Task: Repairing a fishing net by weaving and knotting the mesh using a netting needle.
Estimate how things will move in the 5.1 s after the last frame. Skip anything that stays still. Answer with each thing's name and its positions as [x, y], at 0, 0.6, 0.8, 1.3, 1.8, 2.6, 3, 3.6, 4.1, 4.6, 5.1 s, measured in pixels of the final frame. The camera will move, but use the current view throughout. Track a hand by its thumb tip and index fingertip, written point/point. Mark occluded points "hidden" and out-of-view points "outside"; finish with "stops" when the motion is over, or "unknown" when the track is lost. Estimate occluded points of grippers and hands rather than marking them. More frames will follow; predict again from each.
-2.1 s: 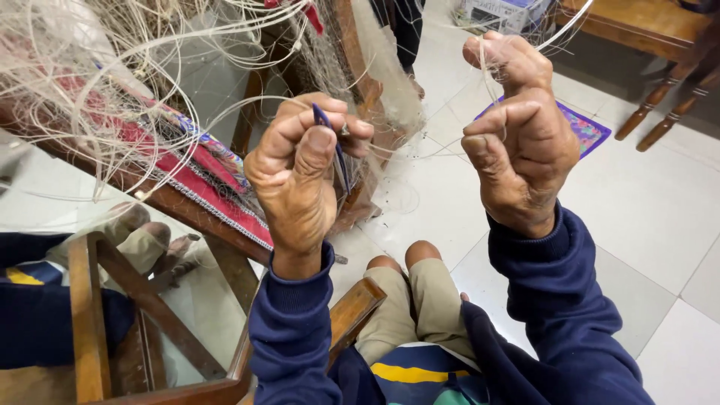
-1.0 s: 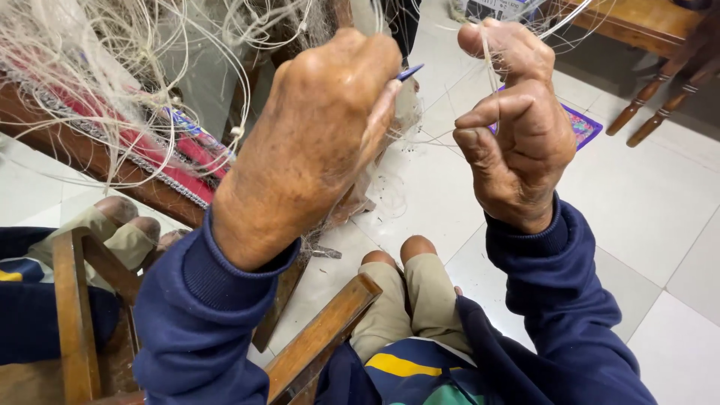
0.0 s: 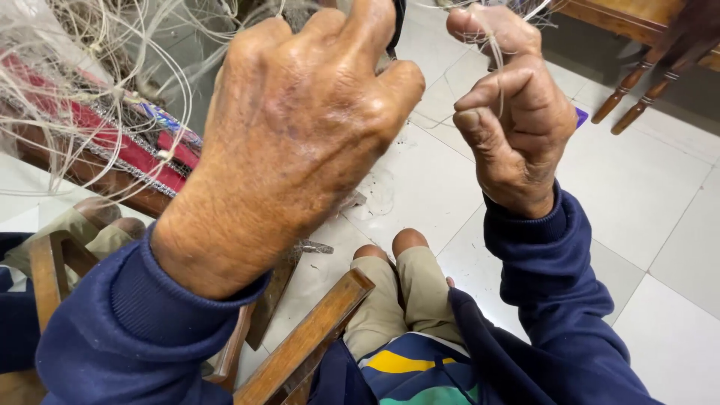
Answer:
blue plastic netting needle: hidden [388, 110] [477, 141] [468, 116] [463, 261] [430, 349] [441, 322] [445, 279] [451, 254] [417, 215] [388, 157]
nylon fishing net with white edge cord: [191, 51] [213, 39] [249, 35] [259, 35] [243, 45] [259, 45] [257, 48] [250, 53] [235, 62] [240, 63] [243, 58]
left hand: [366, 78]/[366, 104] [407, 86]/[393, 113] [441, 112]/[444, 118] [471, 92]/[506, 87] [517, 326]/[541, 311] [451, 340]/[449, 322] [454, 320]/[467, 301] [452, 279]/[471, 261] [458, 257]/[474, 237] [415, 226]/[425, 201] [382, 163]/[391, 143]
right hand: [467, 112]/[466, 105] [465, 112]/[465, 108] [477, 115]/[464, 110] [479, 132]/[465, 112] [439, 136]/[435, 135] [452, 132]/[454, 131] [460, 130]/[459, 125] [449, 137]/[449, 133] [436, 142]/[438, 140] [435, 139]/[438, 138] [432, 134]/[445, 150]

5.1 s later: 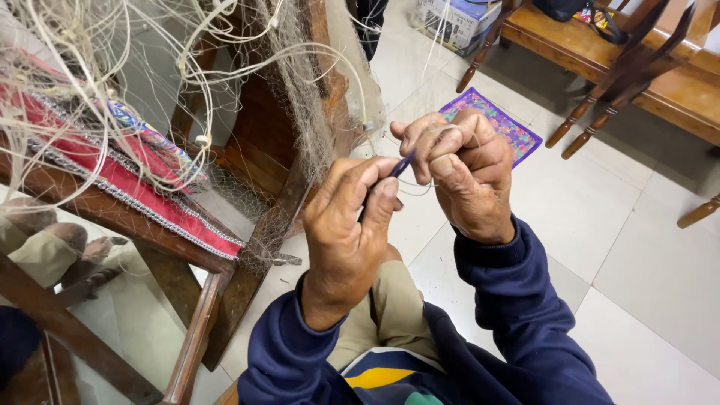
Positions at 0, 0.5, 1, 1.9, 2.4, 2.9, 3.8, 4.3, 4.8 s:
blue plastic netting needle: [391, 175] [389, 161] [401, 159] [406, 163] [406, 168] [399, 163] [418, 169] [268, 399] [374, 215]
nylon fishing net with white edge cord: [248, 62] [253, 53] [261, 48] [267, 50] [271, 53] [271, 48] [257, 66] [261, 65] [258, 80]
left hand: [387, 182]/[395, 162] [388, 160]/[396, 147] [393, 160]/[404, 146] [398, 163]/[409, 150] [400, 167]/[410, 156] [402, 163]/[396, 152] [439, 158]/[438, 138] [298, 384]/[298, 355] [374, 223]/[369, 210]
right hand: [441, 157]/[448, 172] [444, 161]/[443, 165] [448, 162]/[445, 162] [448, 168]/[445, 170] [450, 171]/[447, 173] [450, 168]/[444, 172] [441, 172]/[435, 158] [422, 159]/[426, 158] [413, 173]/[412, 171]

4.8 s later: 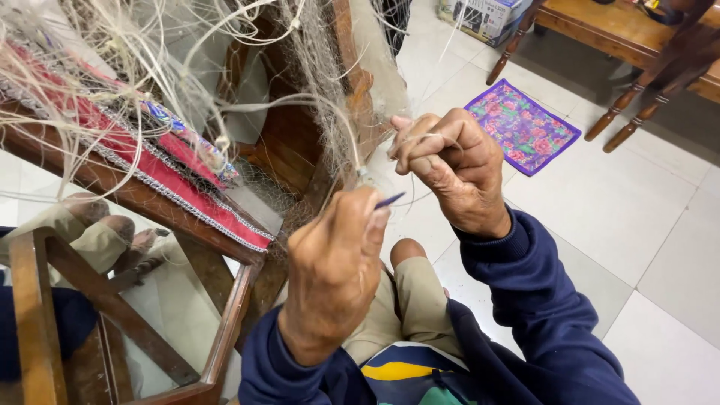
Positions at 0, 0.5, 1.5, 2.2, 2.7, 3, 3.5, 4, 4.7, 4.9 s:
blue plastic netting needle: [382, 204] [367, 220] [361, 210] [357, 271] [348, 294] [351, 297] [317, 257] [317, 147] [322, 132] [323, 136]
nylon fishing net with white edge cord: [270, 73] [263, 64] [247, 77] [249, 78] [252, 84] [254, 80] [256, 74] [271, 53] [257, 65] [254, 65]
left hand: [382, 212]/[378, 199] [371, 231]/[356, 236] [369, 211]/[369, 201] [368, 268]/[371, 254] [364, 284]/[369, 275] [366, 290]/[370, 282] [335, 244]/[346, 232] [337, 141]/[346, 126] [345, 128]/[345, 138] [347, 136]/[344, 142]
right hand: [422, 161]/[423, 160] [398, 168]/[401, 163] [390, 161]/[391, 155] [392, 168]/[389, 164] [398, 162]/[396, 161] [400, 162]/[396, 161] [409, 150]/[412, 149] [445, 125]/[453, 125] [431, 125]/[431, 126] [420, 131]/[423, 126]

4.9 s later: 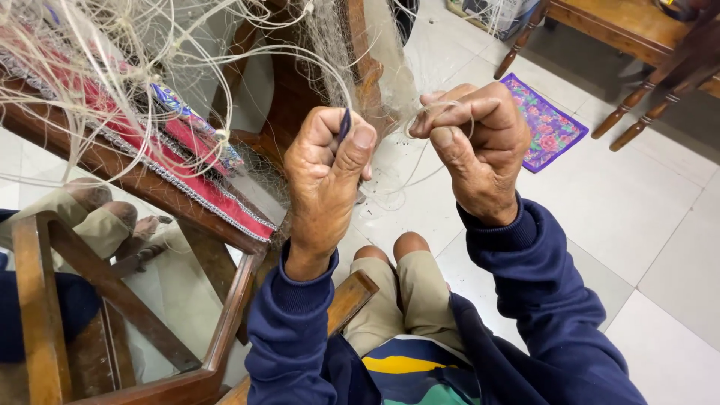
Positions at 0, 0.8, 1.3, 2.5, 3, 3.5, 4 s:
blue plastic netting needle: [342, 130] [272, 133] [234, 162] [225, 165] [237, 167] [266, 152] [260, 152]
nylon fishing net with white edge cord: [276, 56] [248, 52] [192, 60] [212, 63] [234, 53] [246, 53] [253, 50]
left hand: [367, 131]/[362, 137] [298, 122]/[295, 128] [261, 150]/[262, 155] [248, 147]/[260, 157] [235, 143]/[251, 154] [276, 135]/[293, 135] [263, 132]/[280, 132]
right hand: [442, 128]/[444, 123] [472, 113]/[472, 103] [334, 59]/[279, 148] [406, 102]/[402, 95] [481, 63]/[477, 59] [528, 51]/[524, 42] [509, 43]/[504, 38]

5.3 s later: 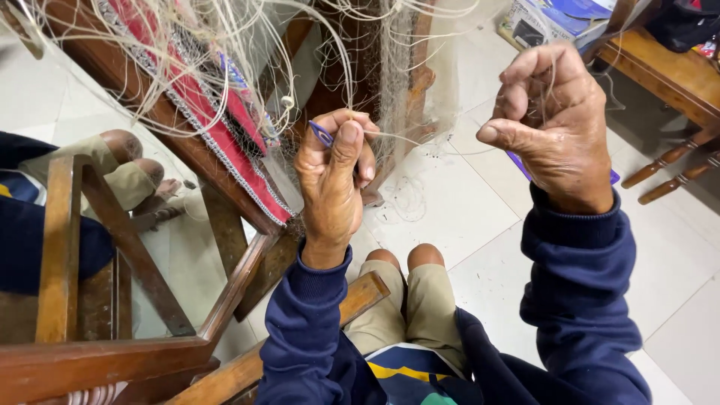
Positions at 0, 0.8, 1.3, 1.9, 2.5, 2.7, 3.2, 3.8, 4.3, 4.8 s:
blue plastic netting needle: [328, 141] [334, 158] [334, 154] [344, 158] [355, 157] [359, 161] [361, 167] [370, 157] [381, 127] [377, 138]
nylon fishing net with white edge cord: [309, 51] [324, 49] [320, 50] [337, 51] [340, 54] [341, 52] [345, 53] [346, 46] [342, 50] [335, 68]
left hand: [349, 129]/[361, 123] [361, 136]/[369, 143] [360, 130]/[375, 128] [372, 139]/[385, 140] [383, 138]/[397, 142] [388, 144]/[401, 146] [393, 148]/[404, 151] [405, 138]/[415, 138] [419, 117]/[423, 119] [410, 114]/[412, 135]
right hand: [478, 128]/[511, 76] [490, 126]/[497, 121] [488, 135]/[496, 123] [479, 123]/[477, 120] [486, 110]/[482, 119] [489, 115]/[486, 118] [488, 144]/[480, 131] [485, 128]/[485, 121] [501, 122]/[498, 119] [496, 130]/[492, 133]

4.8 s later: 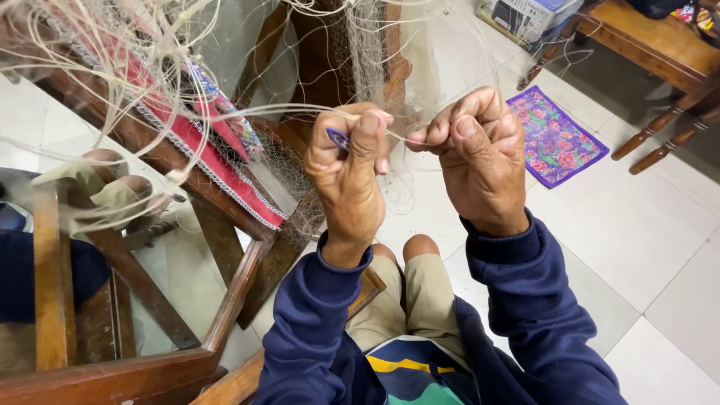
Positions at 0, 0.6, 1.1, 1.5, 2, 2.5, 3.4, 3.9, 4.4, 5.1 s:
blue plastic netting needle: [341, 141] [336, 143] [349, 136] [355, 148] [352, 167] [361, 196] [422, 261] [399, 217] [411, 203] [405, 181]
nylon fishing net with white edge cord: [292, 73] [298, 79] [295, 76] [298, 76] [296, 76] [306, 72] [309, 73] [310, 67] stops
left hand: [372, 114]/[377, 134] [373, 117]/[370, 141] [376, 119]/[383, 137] [388, 129]/[392, 147] [394, 143]/[384, 165] [403, 185]/[390, 171] [469, 244]/[482, 234] [437, 202]/[446, 219] [398, 213]/[412, 192] [391, 184]/[400, 184]
right hand: [463, 121]/[460, 124] [455, 123]/[453, 124] [458, 141]/[453, 138] [463, 147]/[460, 141] [458, 155]/[455, 151] [476, 162]/[474, 157] [476, 152]/[477, 148] [478, 147]/[478, 144] [477, 146]/[479, 140] [463, 147]/[468, 144]

